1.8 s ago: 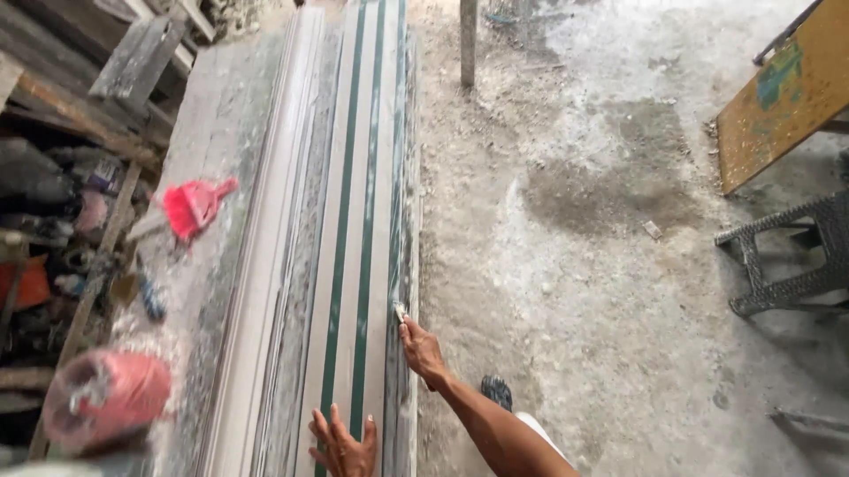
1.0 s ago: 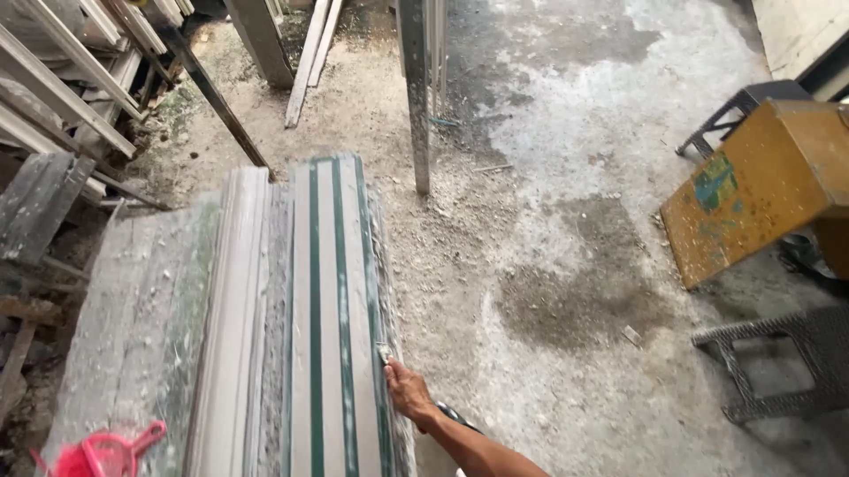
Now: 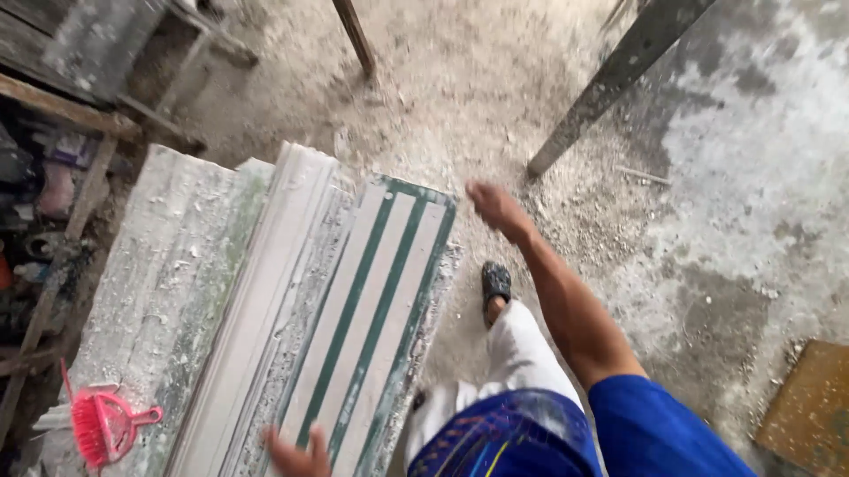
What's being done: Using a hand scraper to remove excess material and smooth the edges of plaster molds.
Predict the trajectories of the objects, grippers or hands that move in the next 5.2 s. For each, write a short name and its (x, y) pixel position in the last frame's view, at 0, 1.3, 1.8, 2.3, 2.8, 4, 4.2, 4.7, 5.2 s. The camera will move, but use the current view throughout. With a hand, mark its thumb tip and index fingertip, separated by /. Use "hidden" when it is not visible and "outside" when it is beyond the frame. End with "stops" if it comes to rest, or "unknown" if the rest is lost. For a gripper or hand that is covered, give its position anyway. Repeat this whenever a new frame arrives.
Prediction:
metal hand scraper with red handle: (474, 189) (404, 196) (399, 192) (409, 194) (484, 181) (455, 209) (446, 208) (374, 199) (362, 209)
right hand: (470, 195)/(470, 202) (420, 215)/(414, 208) (409, 204)/(401, 200) (415, 204)/(406, 199) (482, 192)/(480, 193) (461, 233)/(459, 220) (456, 224)/(449, 217) (389, 202)/(384, 203) (373, 197)/(362, 201)

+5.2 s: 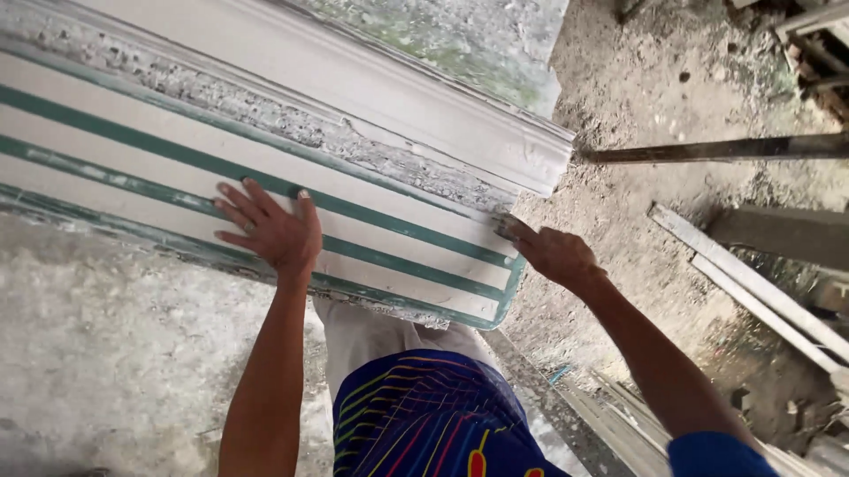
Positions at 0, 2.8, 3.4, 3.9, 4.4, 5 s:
metal hand scraper with red handle: (507, 228) hidden hidden (496, 232) (551, 235) (524, 233)
left hand: (304, 190)/(246, 178) (291, 473)/(329, 462) (383, 455)/(397, 455) (337, 313)/(302, 308) (417, 255)/(352, 216) (423, 262)/(355, 218)

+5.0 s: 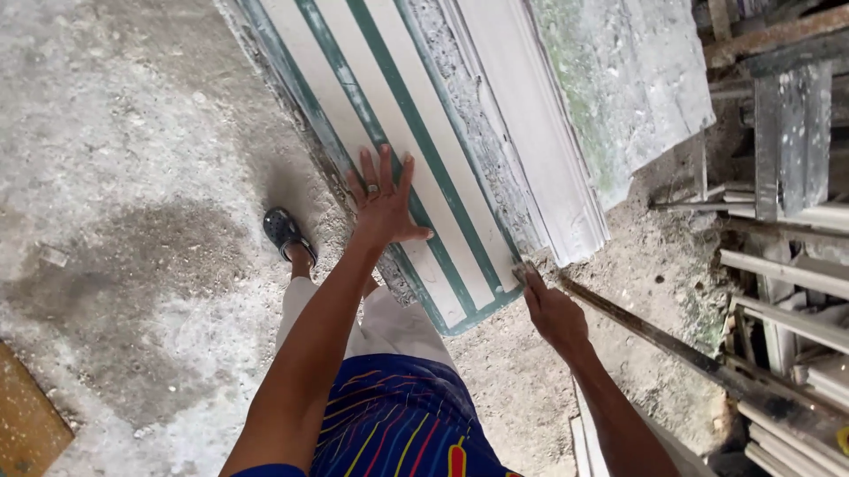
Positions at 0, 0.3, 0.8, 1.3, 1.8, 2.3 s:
metal hand scraper with red handle: (524, 274) (487, 196) (449, 109) (496, 197) (390, 172) (231, 93)
left hand: (428, 236)/(410, 155) (427, 238)/(409, 158) (426, 233)/(410, 156) (281, 356)/(291, 344) (194, 328)/(176, 311) (136, 306)/(142, 284)
right hand: (518, 284)/(522, 268) (488, 214)/(491, 207) (449, 124)/(449, 115) (497, 211)/(499, 195) (390, 197)/(397, 170) (218, 117)/(247, 89)

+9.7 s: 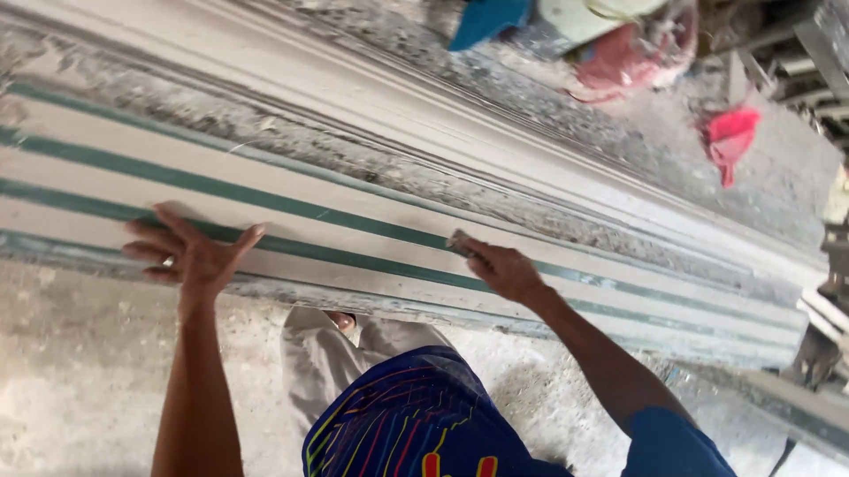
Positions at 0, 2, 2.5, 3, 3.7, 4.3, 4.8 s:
metal hand scraper with red handle: (462, 244) (728, 428) (739, 397) (788, 352) (714, 281) (696, 272) (695, 272)
right hand: (474, 260)/(467, 238) (725, 434)/(726, 441) (743, 408)/(735, 410) (787, 358)/(797, 360) (723, 290)/(711, 277) (707, 282)/(696, 269) (703, 279)/(691, 267)

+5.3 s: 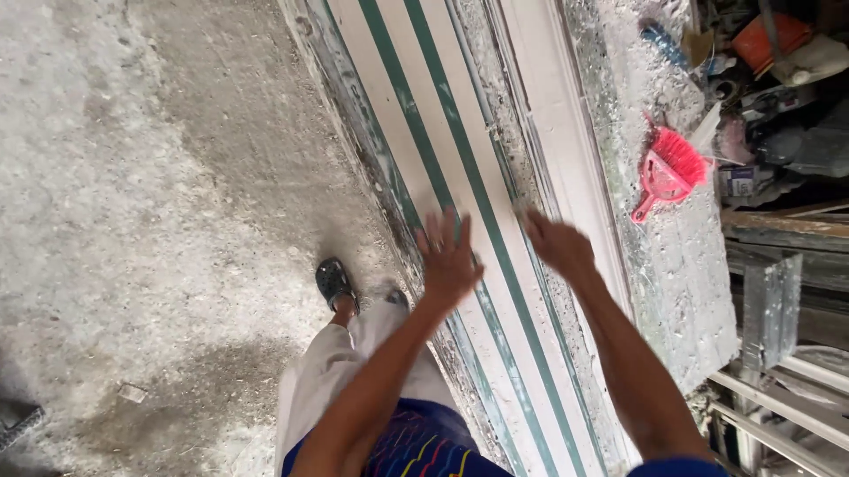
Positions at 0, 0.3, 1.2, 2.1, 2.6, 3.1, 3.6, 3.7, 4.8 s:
metal hand scraper with red handle: (527, 215) (491, 116) outside outside outside outside outside outside outside
left hand: (479, 264)/(467, 213) (478, 238)/(454, 165) (445, 88)/(427, 97) outside outside outside outside outside outside
right hand: (527, 224)/(525, 216) (489, 126)/(491, 120) outside outside outside outside outside outside outside

